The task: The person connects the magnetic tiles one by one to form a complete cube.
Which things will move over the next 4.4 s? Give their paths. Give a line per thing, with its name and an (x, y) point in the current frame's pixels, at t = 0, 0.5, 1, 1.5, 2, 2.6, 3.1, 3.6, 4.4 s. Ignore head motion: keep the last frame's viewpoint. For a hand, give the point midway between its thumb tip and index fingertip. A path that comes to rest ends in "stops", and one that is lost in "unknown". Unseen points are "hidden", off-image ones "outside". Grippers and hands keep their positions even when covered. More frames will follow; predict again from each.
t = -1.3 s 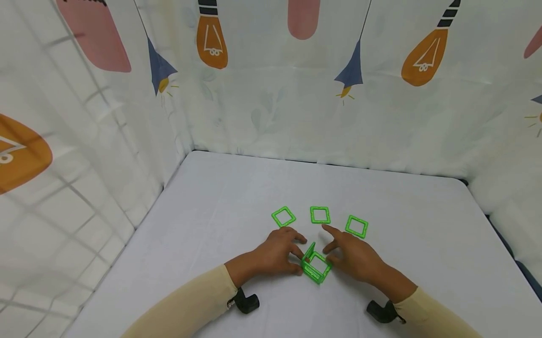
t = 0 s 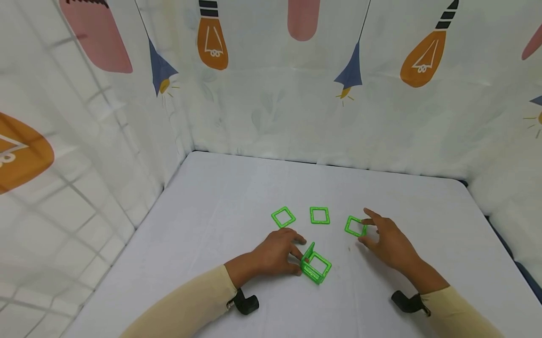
green square magnetic tile: (356, 227) (356, 227) (357, 226) (359, 226) (359, 226) (359, 229) (354, 231) (347, 236) (339, 241)
right hand: (356, 227) (359, 224) (358, 225) (357, 229) (357, 230) (360, 230) (356, 233) (349, 239) (341, 245)

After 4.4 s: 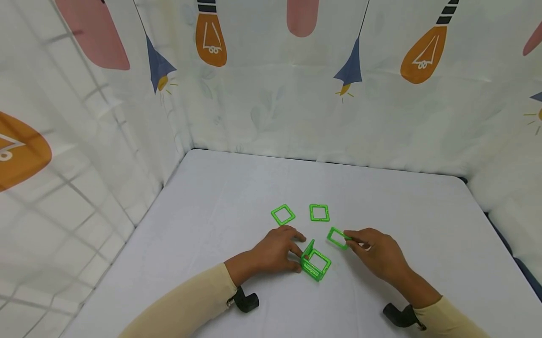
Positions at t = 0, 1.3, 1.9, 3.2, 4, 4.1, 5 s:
green square magnetic tile: (339, 238) (329, 246) (326, 248) (324, 248) (325, 249) (324, 249) (319, 243)
right hand: (341, 242) (330, 250) (326, 253) (322, 256) (325, 256) (325, 256) (318, 255)

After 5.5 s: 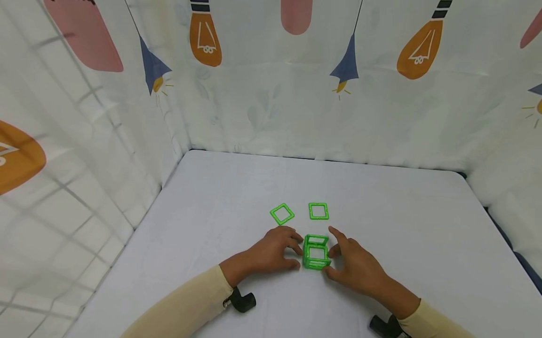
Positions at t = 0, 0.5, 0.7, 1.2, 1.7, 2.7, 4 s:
green square magnetic tile: (317, 241) (312, 242) (310, 243) (306, 244) stops
right hand: (320, 250) (324, 247) (323, 246) (320, 243) (324, 238) (326, 208) (319, 204)

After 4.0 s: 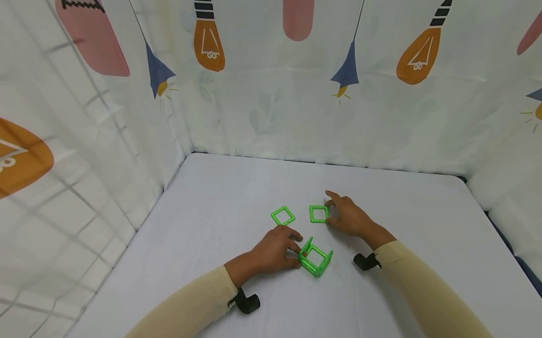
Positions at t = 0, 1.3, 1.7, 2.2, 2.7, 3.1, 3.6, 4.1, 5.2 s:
green square magnetic tile: (319, 214) (327, 217) (333, 221) (334, 227) (329, 235) (326, 239) (324, 242) (323, 244) (321, 247)
right hand: (320, 207) (326, 218) (335, 222) (335, 231) (330, 238) (327, 242) (324, 246) (323, 247) (324, 250)

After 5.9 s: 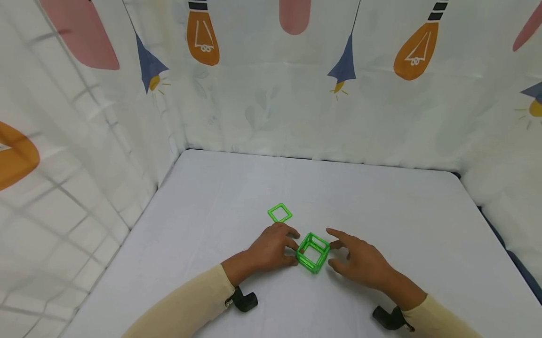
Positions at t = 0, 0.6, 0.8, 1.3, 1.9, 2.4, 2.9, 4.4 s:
partly built green magnetic tile cube: (313, 253) (313, 253) (313, 253) (310, 252) (308, 252) (308, 252) (308, 252) (294, 252)
green square magnetic tile: (304, 245) (304, 244) (303, 244) (299, 249) (297, 250) (297, 249) (297, 250) (284, 249)
green square magnetic tile: (319, 243) (319, 243) (318, 242) (312, 241) (310, 241) (309, 242) (309, 241) (295, 240)
left hand: (291, 261) (291, 261) (290, 262) (290, 252) (289, 256) (290, 256) (290, 255) (276, 256)
right hand: (320, 248) (311, 255) (310, 254) (309, 251) (310, 249) (316, 219) (302, 207) (281, 207)

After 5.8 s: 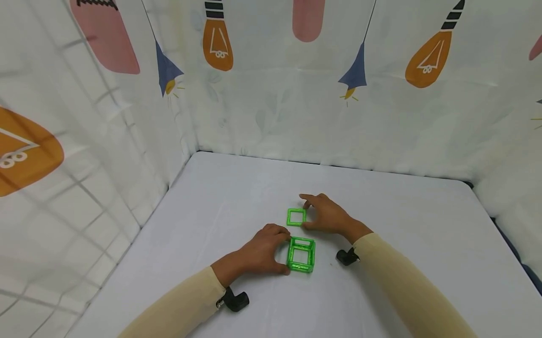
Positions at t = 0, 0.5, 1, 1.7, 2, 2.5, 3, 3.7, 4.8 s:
green square magnetic tile: (296, 217) (314, 217) (321, 219) (320, 227) (317, 230) (314, 236) (309, 242) (306, 248) (305, 249)
right hand: (293, 212) (313, 211) (320, 213) (320, 222) (317, 225) (313, 232) (309, 237) (305, 242) (307, 246)

